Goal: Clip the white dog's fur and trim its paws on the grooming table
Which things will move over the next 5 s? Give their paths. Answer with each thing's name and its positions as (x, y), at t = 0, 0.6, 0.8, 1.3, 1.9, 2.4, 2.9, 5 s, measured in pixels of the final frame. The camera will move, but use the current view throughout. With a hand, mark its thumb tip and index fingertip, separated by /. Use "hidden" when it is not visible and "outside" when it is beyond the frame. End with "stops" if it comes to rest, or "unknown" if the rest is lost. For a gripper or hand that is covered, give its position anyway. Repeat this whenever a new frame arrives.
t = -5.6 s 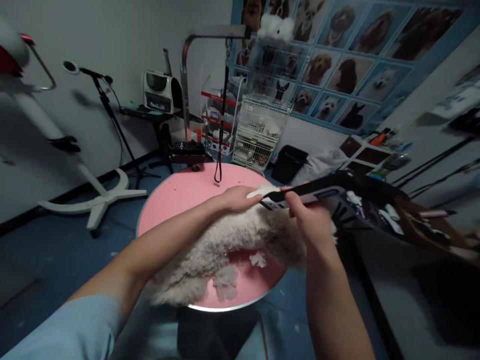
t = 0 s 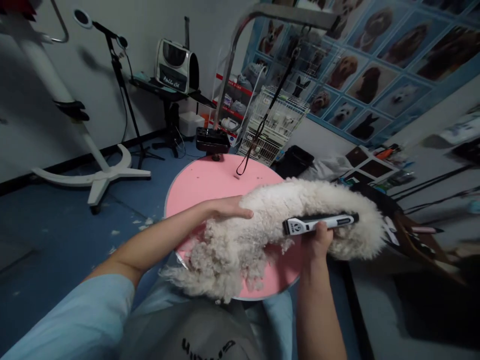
black and white electric hair clipper: (321, 223) (291, 206) (287, 214) (290, 191) (294, 186) (283, 198) (278, 181) (283, 218)
left hand: (253, 217)/(262, 204) (265, 197)/(261, 192) (265, 202)/(265, 192) (270, 194)/(267, 192) (268, 193)/(266, 195) (267, 194)/(263, 195) (262, 190)/(264, 197) (263, 191)/(265, 195)
right hand: (320, 217)/(319, 211) (278, 211)/(279, 206) (276, 223)/(275, 212) (277, 196)/(280, 188) (288, 184)/(292, 180) (268, 206)/(272, 199) (269, 179)/(274, 175) (262, 234)/(263, 221)

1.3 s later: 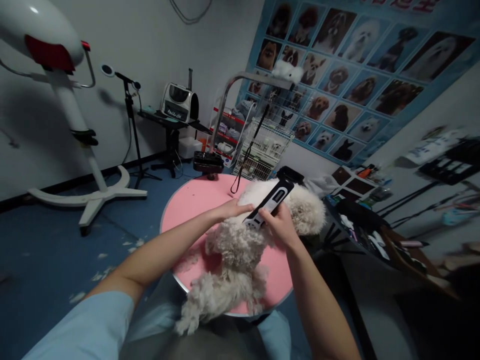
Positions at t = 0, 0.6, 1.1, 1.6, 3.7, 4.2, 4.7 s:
black and white electric hair clipper: (270, 203) (273, 198) (264, 209) (259, 195) (262, 224) (272, 201) (313, 240)
fluffy white dog: (249, 230) (251, 230) (250, 232) (253, 230) (255, 225) stops
right hand: (258, 207)/(262, 201) (267, 197)/(272, 194) (252, 216)/(256, 211) (252, 193)/(257, 190) (245, 239)/(246, 228) (267, 200)/(270, 195) (294, 236)/(299, 221)

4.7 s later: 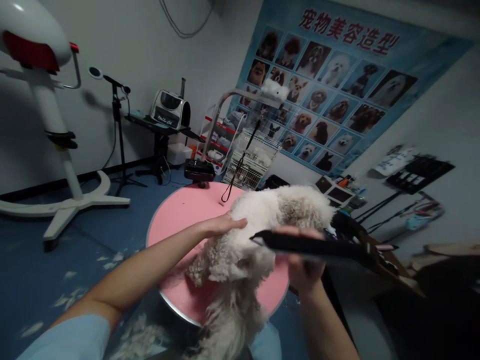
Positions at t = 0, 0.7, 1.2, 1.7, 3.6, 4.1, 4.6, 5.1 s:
black and white electric hair clipper: (304, 247) (273, 237) (257, 213) (302, 229) (266, 198) (261, 207) (262, 214) (314, 251)
fluffy white dog: (251, 235) (249, 236) (247, 243) (247, 237) (247, 242) (246, 243) (245, 242) (255, 237)
left hand: (249, 221)/(249, 219) (250, 221)/(249, 216) (249, 214)/(247, 216) (253, 218)/(249, 212) (255, 213)/(251, 209) (254, 214)/(249, 210) (249, 210)/(243, 213) (256, 228)/(249, 214)
right hand: (287, 244)/(290, 229) (267, 243)/(260, 232) (253, 216)/(253, 210) (289, 234)/(283, 221) (262, 196)/(262, 195) (259, 206)/(259, 203) (258, 217)/(257, 212) (295, 252)/(301, 239)

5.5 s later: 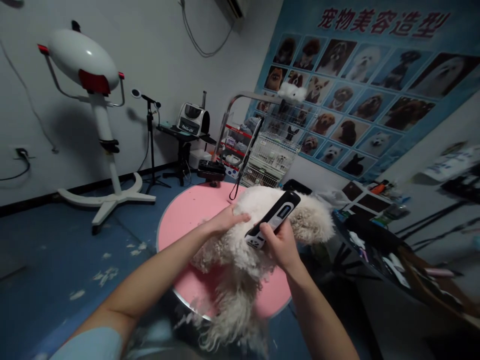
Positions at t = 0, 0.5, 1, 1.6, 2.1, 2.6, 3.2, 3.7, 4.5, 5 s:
black and white electric hair clipper: (273, 220) (291, 196) (256, 178) (260, 178) (240, 205) (249, 205) (261, 198) (272, 198) (305, 248) (293, 210)
fluffy white dog: (251, 238) (251, 234) (253, 238) (255, 240) (253, 249) (256, 248) (253, 245) (253, 245) (251, 235) (255, 234)
left hand: (252, 217)/(250, 209) (236, 233)/(243, 223) (241, 247)/(246, 224) (243, 252)/(247, 227) (239, 256)/(246, 233) (233, 231)/(236, 235) (231, 230)/(240, 229) (232, 232)/(241, 229) (225, 205)/(239, 225) (259, 217)/(252, 212)
right hand: (260, 223)/(265, 215) (277, 195)/(276, 199) (246, 177)/(254, 177) (250, 179)/(257, 178) (232, 207)/(238, 202) (239, 210)/(246, 205) (251, 196)/(259, 195) (265, 196)/(267, 196) (310, 251)/(302, 239) (281, 212)/(283, 212)

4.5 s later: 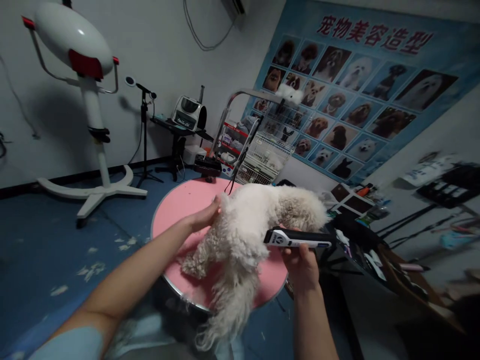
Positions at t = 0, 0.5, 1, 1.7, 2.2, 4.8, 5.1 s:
black and white electric hair clipper: (299, 240) (288, 205) (267, 204) (276, 200) (265, 221) (287, 205) (272, 210)
left hand: (224, 198)/(235, 218) (256, 211)/(248, 206) stops
right hand: (302, 242)/(296, 232) (278, 207)/(279, 207) (258, 209)/(260, 200) (268, 205)/(273, 199) (250, 236)/(253, 225) (277, 213)/(278, 205) (265, 220)/(265, 211)

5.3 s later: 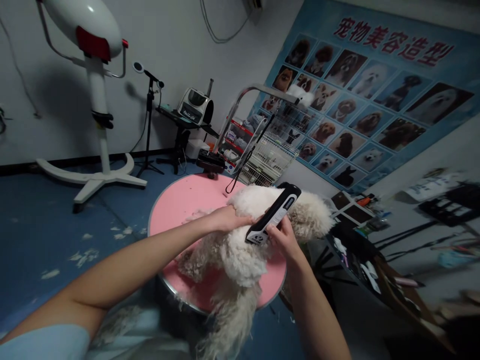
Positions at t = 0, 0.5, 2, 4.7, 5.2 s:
black and white electric hair clipper: (273, 215) (269, 218) (270, 219) (264, 240) (262, 230)
right hand: (266, 224)/(267, 213) (262, 230)/(261, 219) (252, 225)/(261, 219) (250, 259)/(249, 247) (246, 246)/(251, 234)

